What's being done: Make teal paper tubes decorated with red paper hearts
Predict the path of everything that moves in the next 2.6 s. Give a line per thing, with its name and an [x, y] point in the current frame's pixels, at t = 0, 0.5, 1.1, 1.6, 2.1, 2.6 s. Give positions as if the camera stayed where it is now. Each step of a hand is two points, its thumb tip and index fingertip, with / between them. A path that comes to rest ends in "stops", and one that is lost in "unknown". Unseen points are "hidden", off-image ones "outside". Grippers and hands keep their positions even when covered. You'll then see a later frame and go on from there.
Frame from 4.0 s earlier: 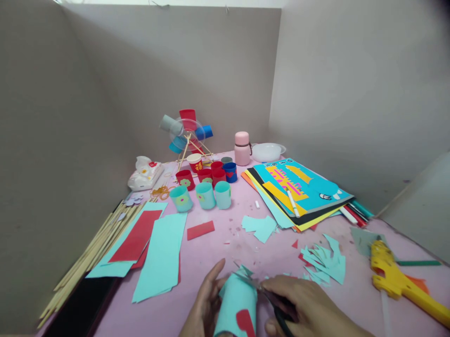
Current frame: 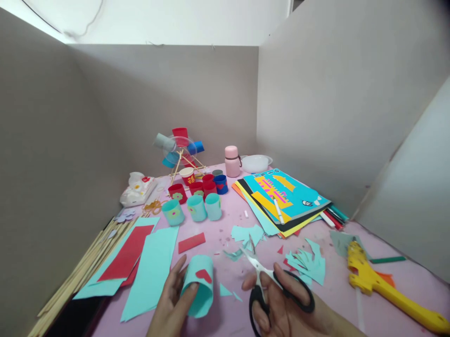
teal paper tube with red heart: [198, 285] [208, 262] stops
black-handled scissors: [263, 273] [264, 276] [285, 291] [282, 297] [298, 277] [253, 291]
teal paper trimming: [237, 252] [240, 269] [254, 293] [253, 300] [278, 279] [282, 274]
left hand: [193, 268]/[184, 256] [184, 271]/[165, 246] [241, 270]/[255, 275] [252, 290]/[248, 285] [282, 289]/[279, 286] [232, 281]/[234, 277]
right hand: [269, 261]/[244, 288] [277, 260]/[248, 299] [297, 271]/[261, 316] [292, 273]/outside [319, 264]/[302, 320] [250, 332]/[241, 287]

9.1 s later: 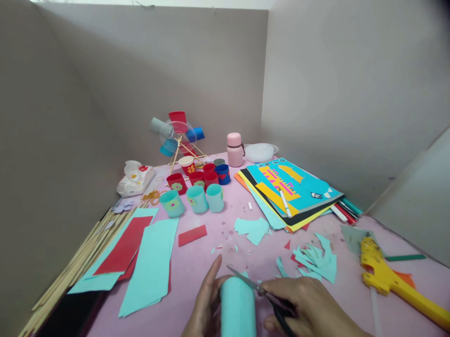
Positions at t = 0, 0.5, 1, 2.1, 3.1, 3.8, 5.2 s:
teal paper tube with red heart: [238, 308] [242, 316] [238, 313] [236, 309] [235, 317] [230, 311] [232, 311]
black-handled scissors: [263, 293] [262, 296] [267, 277] [262, 290] [264, 296] [262, 293] [261, 291]
left hand: [219, 278]/[230, 268] [219, 269]/[216, 259] [221, 271]/[208, 256] [212, 261]/[211, 254] [239, 327]/[230, 268] [213, 264]/[211, 251] [216, 287]/[226, 268]
right hand: [268, 326]/[271, 320] [280, 328]/[261, 309] [267, 305]/[263, 291] [272, 321]/[256, 297] [272, 323]/[264, 312] [268, 326]/[261, 306] [268, 324]/[257, 303]

